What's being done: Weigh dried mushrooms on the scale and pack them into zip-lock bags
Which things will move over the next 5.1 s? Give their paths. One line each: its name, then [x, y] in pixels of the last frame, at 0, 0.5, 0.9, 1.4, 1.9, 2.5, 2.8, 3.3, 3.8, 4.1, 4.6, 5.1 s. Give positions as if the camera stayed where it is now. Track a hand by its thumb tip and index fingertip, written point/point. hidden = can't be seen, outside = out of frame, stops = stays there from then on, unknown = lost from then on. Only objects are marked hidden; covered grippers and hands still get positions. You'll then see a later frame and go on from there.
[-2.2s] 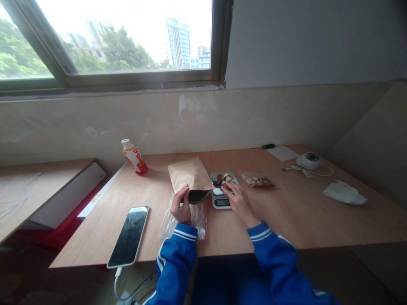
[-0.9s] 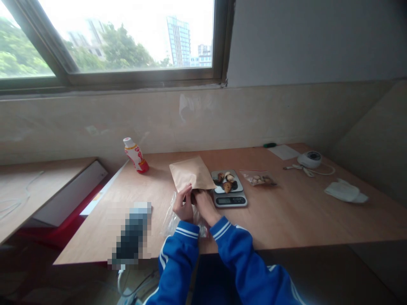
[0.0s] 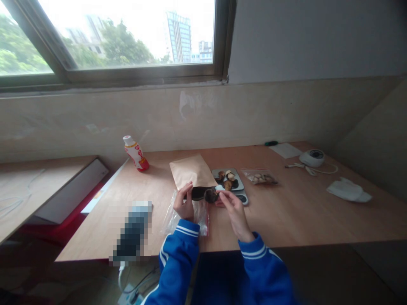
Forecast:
golden-brown dried mushroom: [228, 185] [228, 185] [228, 185] [228, 185] [228, 185] [228, 185] [228, 187] [244, 186] [267, 198] stops
dark dried mushroom: [211, 196] [228, 197] [235, 179] stops
right hand: [220, 193]/[216, 191] [238, 194]/[235, 191] [241, 180]/[237, 177] [253, 194]/[249, 191] [251, 196]/[245, 196] [244, 194]/[240, 189] [229, 192]/[227, 183] [250, 190]/[250, 185] [247, 201]/[243, 197] [202, 202]/[193, 192] [198, 194]/[195, 190] [197, 196]/[192, 190]

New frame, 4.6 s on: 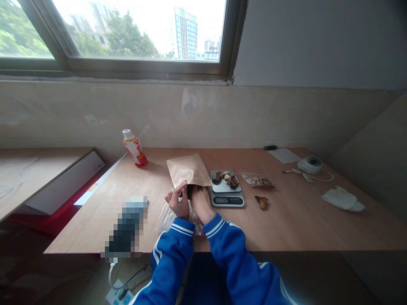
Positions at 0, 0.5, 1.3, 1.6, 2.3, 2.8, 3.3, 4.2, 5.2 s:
clear zip-lock bag: hidden hidden hidden hidden [188, 213] [210, 217] [205, 189] [206, 194] [208, 195]
left hand: [184, 187]/[185, 183] [185, 188]/[186, 184] [186, 187]/[186, 184] [184, 186]/[186, 182] [193, 211]/[195, 206] [206, 208]/[209, 197] [191, 188]/[190, 186] [193, 189]/[192, 185] [195, 188]/[194, 184]
right hand: [195, 193]/[192, 189] [195, 195]/[190, 189] [226, 191]/[221, 185] [245, 205]/[240, 201] [251, 212]/[245, 210] [222, 213]/[219, 212] [243, 180]/[241, 173] [224, 181]/[222, 179] [222, 173]/[218, 171]

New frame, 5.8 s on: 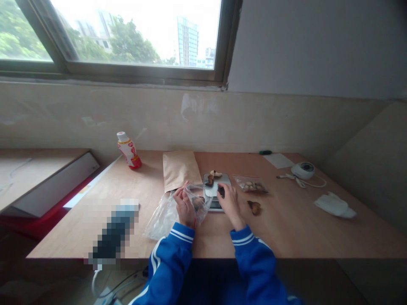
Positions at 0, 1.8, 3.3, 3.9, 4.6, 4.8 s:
clear zip-lock bag: [198, 202] hidden [207, 200] [211, 211] [211, 214] [209, 215]
pale-stemmed dried mushroom: [216, 175] [215, 174] [208, 192] [209, 210] [207, 214] [205, 218]
right hand: [220, 191]/[218, 185] [217, 178]/[216, 170] [223, 199]/[221, 194] [226, 207]/[223, 204] [234, 206]/[232, 201] [231, 205]/[221, 200]

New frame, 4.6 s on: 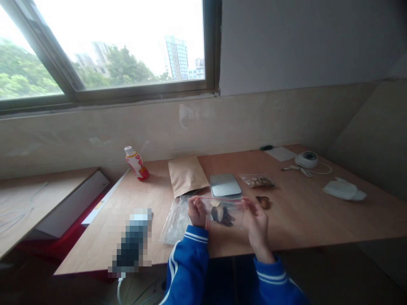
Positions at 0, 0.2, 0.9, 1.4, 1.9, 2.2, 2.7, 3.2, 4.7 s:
clear zip-lock bag: [221, 213] [219, 214] [229, 209] stops
left hand: [196, 200]/[199, 200] [193, 201]/[196, 200] [210, 195]/[211, 196] [209, 196]/[210, 197] [211, 197]/[210, 199] [212, 197]/[212, 199] [214, 197]/[214, 197] [215, 198]/[213, 199] [219, 202]/[217, 202]
right hand: [242, 201]/[240, 197] [239, 200]/[229, 198] [248, 201]/[246, 198] [252, 200]/[249, 199] [253, 201]/[252, 202] [254, 201]/[252, 202] [247, 201]/[245, 197] [247, 202]/[244, 199] [243, 203]/[241, 200]

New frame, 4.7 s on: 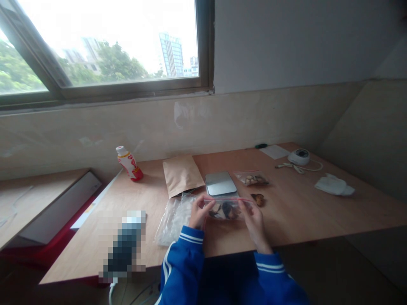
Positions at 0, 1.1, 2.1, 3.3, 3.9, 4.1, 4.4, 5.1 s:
clear zip-lock bag: [225, 209] [224, 211] [221, 212] [219, 211] [217, 210] [216, 210] [219, 206] [253, 185]
pale-stemmed dried mushroom: hidden hidden hidden hidden hidden hidden [217, 209] [255, 188]
left hand: [215, 201]/[213, 201] [218, 203]/[216, 202] [219, 204]/[218, 205] [218, 202]/[218, 203] [217, 201]/[217, 201] [216, 201]/[215, 201] [206, 195]/[212, 198] [200, 194]/[207, 200]
right hand: [239, 201]/[237, 199] [233, 203]/[231, 201] [229, 206]/[227, 203] [222, 201]/[221, 201] [220, 200]/[219, 201] [219, 201]/[219, 202] [225, 193]/[225, 192] [262, 175]/[274, 171]

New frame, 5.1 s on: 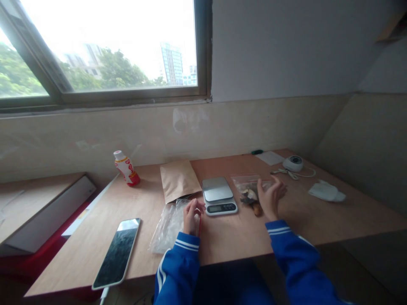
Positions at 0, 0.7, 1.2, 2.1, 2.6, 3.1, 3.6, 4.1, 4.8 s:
golden-brown dried mushroom: [256, 208] [253, 201] [220, 189] [220, 189] [220, 189] [220, 189] [220, 189] hidden hidden
pale-stemmed dried mushroom: [251, 194] [247, 185] stops
curled dried mushroom: hidden hidden hidden hidden hidden hidden [181, 194] [204, 187] [214, 191]
left hand: [197, 199]/[203, 206] [189, 204]/[195, 203] [177, 201]/[179, 189] [172, 194]/[173, 188] [170, 195]/[169, 190] [172, 195]/[169, 190] [168, 198]/[165, 191] [170, 196]/[172, 191] [169, 195]/[169, 190]
right hand: [258, 181]/[269, 177] [248, 201]/[248, 197] [218, 191]/[216, 186] [186, 223]/[185, 225] [179, 200]/[175, 199] [183, 198]/[178, 200] [186, 200]/[180, 192] [207, 195]/[208, 188] [214, 192]/[213, 186]

